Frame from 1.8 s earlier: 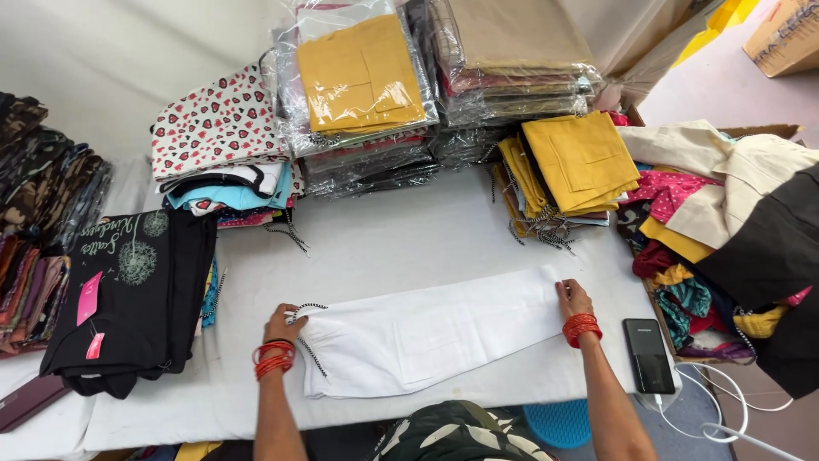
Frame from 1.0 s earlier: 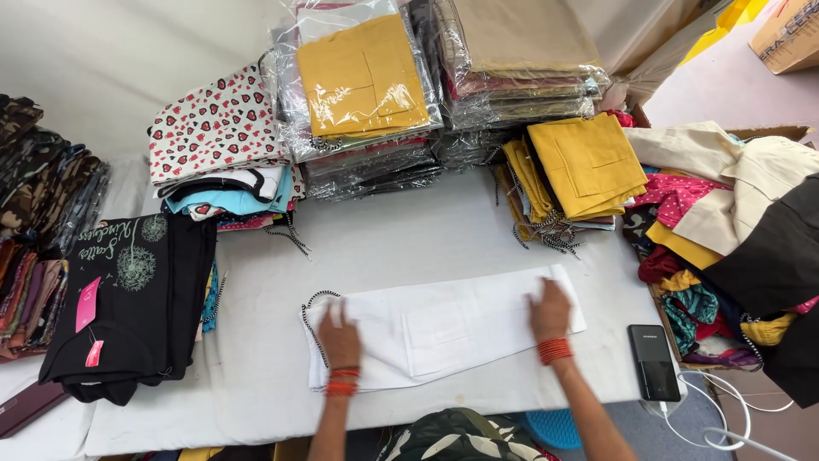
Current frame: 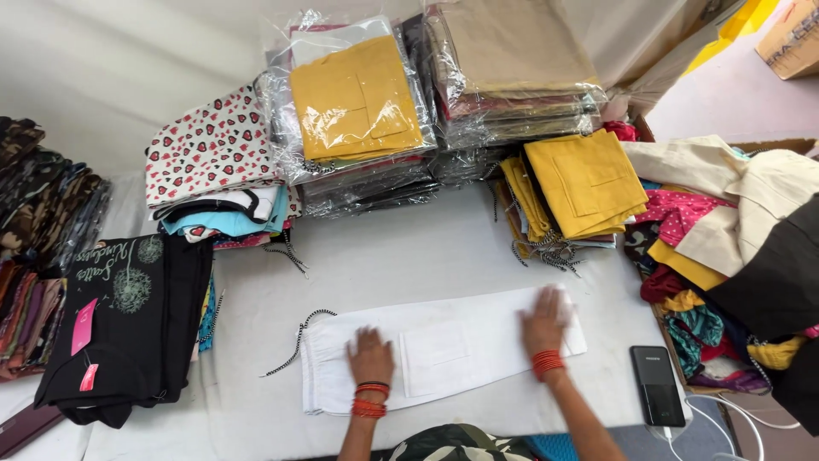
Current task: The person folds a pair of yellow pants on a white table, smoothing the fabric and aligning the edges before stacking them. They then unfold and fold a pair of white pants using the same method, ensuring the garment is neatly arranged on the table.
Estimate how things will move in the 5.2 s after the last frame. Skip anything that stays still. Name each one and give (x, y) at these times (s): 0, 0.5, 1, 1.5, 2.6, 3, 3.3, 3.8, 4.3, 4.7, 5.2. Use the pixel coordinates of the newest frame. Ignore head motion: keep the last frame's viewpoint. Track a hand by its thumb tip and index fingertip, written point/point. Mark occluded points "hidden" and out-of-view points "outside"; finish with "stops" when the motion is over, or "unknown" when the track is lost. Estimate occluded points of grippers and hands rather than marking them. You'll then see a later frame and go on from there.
left hand: (390, 342)/(374, 328) (369, 324)/(356, 301) (370, 323)/(358, 301) (384, 374)/(367, 348) (396, 374)/(377, 346) (395, 376)/(375, 349) (396, 373)/(376, 346) (394, 369)/(374, 343) (417, 379)/(408, 356) (417, 386)/(412, 367) (416, 386)/(411, 370)
right hand: (515, 307)/(537, 282) (513, 293)/(527, 266) (523, 290)/(544, 264) (500, 336)/(514, 306) (529, 303)/(547, 276) (549, 294)/(574, 274) (573, 338)/(585, 325) (575, 342)/(583, 342) (572, 343)/(580, 343) (567, 346)/(587, 343) (541, 333)/(553, 330)

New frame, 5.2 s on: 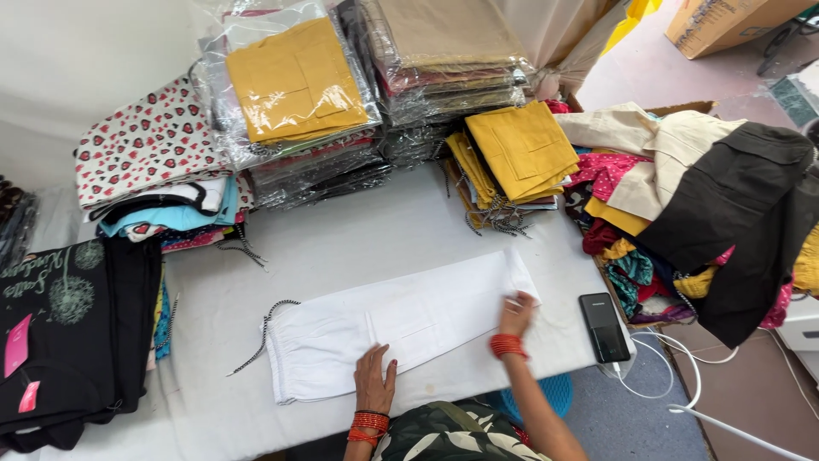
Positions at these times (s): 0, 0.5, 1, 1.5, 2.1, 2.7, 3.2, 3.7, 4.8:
white drawstring pants: (404, 321) (400, 327) (403, 323) (409, 323) (399, 328) (383, 332) (382, 334) (388, 335) (397, 331)
left hand: (393, 363)/(386, 349) (422, 392)/(416, 385) (422, 380)/(419, 385) (427, 329)/(417, 320) (379, 348)/(373, 346) (327, 380)/(329, 373) (348, 387)/(350, 387) (356, 387)/(357, 389) (363, 387)/(360, 394)
right hand: (505, 298)/(515, 293) (393, 325)/(390, 305) (494, 268)/(512, 243) (457, 312)/(462, 280) (449, 264)/(457, 237) (401, 349)/(384, 328) (357, 316)/(340, 297) (336, 288)/(333, 260) (274, 315)/(257, 282)

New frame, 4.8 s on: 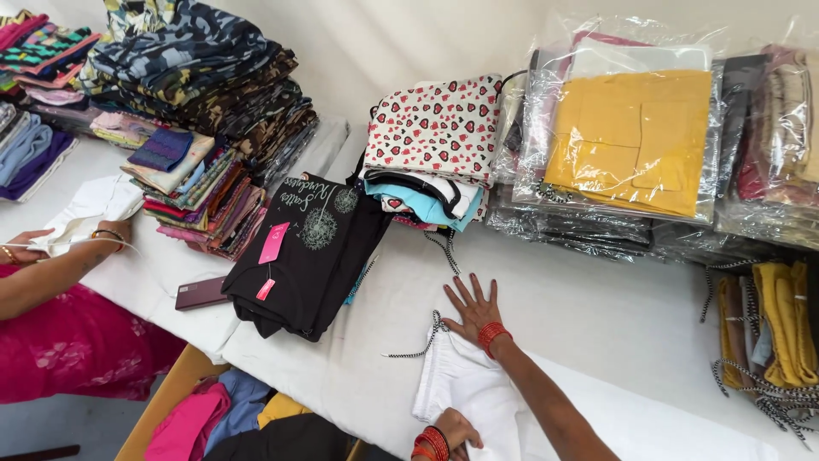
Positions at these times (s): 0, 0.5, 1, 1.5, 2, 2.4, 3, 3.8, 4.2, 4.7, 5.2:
left hand: (479, 442)/(472, 446) (470, 428)/(469, 432) (491, 387)/(501, 372) (555, 407)/(569, 404) (474, 350)/(487, 350) (491, 364)/(491, 343) (488, 386)/(487, 351) outside/(535, 433) outside/(547, 423) outside/(525, 442) (458, 415)/(445, 389)
right hand: (439, 321)/(441, 283) (510, 357)/(515, 322) outside/(500, 430) outside/(439, 436) (547, 460)/(547, 425) outside/(499, 426) (634, 419)/(668, 398) (661, 458)/(701, 439) outside/(698, 441) outside outside

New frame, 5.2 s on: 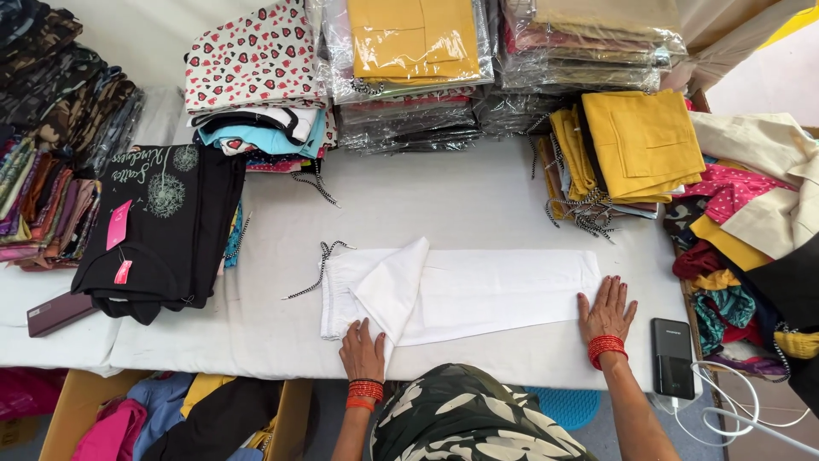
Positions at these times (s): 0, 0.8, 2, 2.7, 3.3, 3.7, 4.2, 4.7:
white drawstring pants: (447, 295) (448, 294) (456, 293) (460, 294) (460, 294) (462, 296) (462, 295) (446, 315)
left hand: (381, 335)/(364, 319) (360, 315)/(350, 312) (352, 336)/(341, 318) (350, 335)/(340, 322) (350, 333)/(339, 321) (346, 323)/(340, 319) (338, 321)/(335, 311) (289, 317)/(284, 305)
right hand: (580, 294)/(610, 275) (581, 293)/(610, 276) (479, 299)/(512, 278) (600, 279)/(607, 259) (582, 279)/(603, 263) (576, 300)/(614, 295) (586, 297)/(600, 303) (635, 291)/(629, 286)

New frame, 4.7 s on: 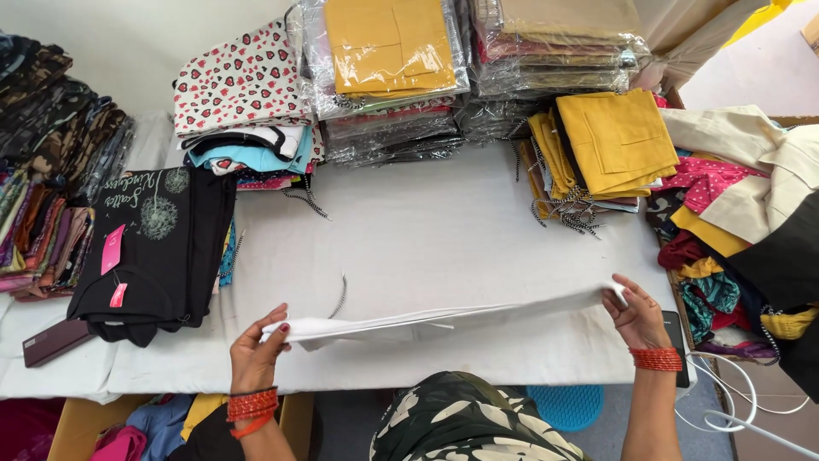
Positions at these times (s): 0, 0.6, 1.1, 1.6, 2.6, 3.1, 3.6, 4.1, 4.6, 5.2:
white drawstring pants: (442, 319) (450, 305) (459, 310) (462, 306) (462, 303) (462, 303) (464, 308) stops
left hand: (287, 327)/(283, 317) (291, 312)/(290, 311) (327, 299)/(313, 291) (345, 329)/(323, 306) (460, 324)/(461, 306) (424, 309)/(424, 304) (418, 316)/(426, 299) (426, 308)/(435, 303) (439, 287)/(439, 290) (437, 287)/(458, 290)
right hand: (625, 288)/(619, 283) (627, 281)/(632, 276) (584, 265)/(597, 262) (577, 294)/(603, 274) (456, 331)/(468, 293) (468, 343)/(478, 310) (450, 318)/(429, 312) (448, 312)/(432, 305) (442, 329)/(435, 323) (513, 314)/(522, 289)

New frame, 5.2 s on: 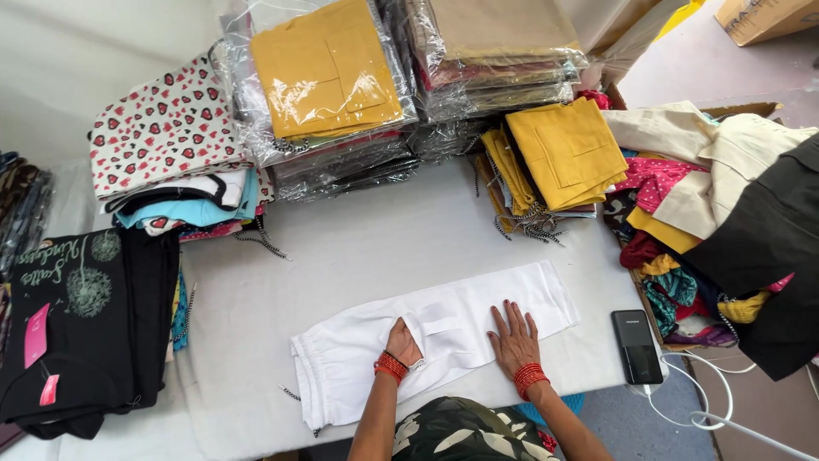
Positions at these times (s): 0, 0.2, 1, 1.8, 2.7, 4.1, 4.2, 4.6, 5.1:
white drawstring pants: (436, 333) (435, 331) (433, 331) (435, 329) (435, 329) (440, 330) (432, 325) (428, 275) (442, 314)
left hand: (409, 311)/(430, 311) (408, 312)/(428, 311) (407, 309)/(431, 309) (387, 337)/(365, 335) (429, 320)/(413, 306) (307, 338)/(302, 325) (294, 320)/(291, 313) (274, 335)/(283, 337) (316, 394)/(325, 383)
right hand: (489, 331)/(494, 304) (488, 331)/(493, 303) (487, 330)/(492, 303) (486, 325)/(499, 289) (446, 363)/(446, 324) (538, 283)/(540, 265) (537, 271)/(543, 262) (579, 266)/(580, 261) (577, 307)/(572, 297)

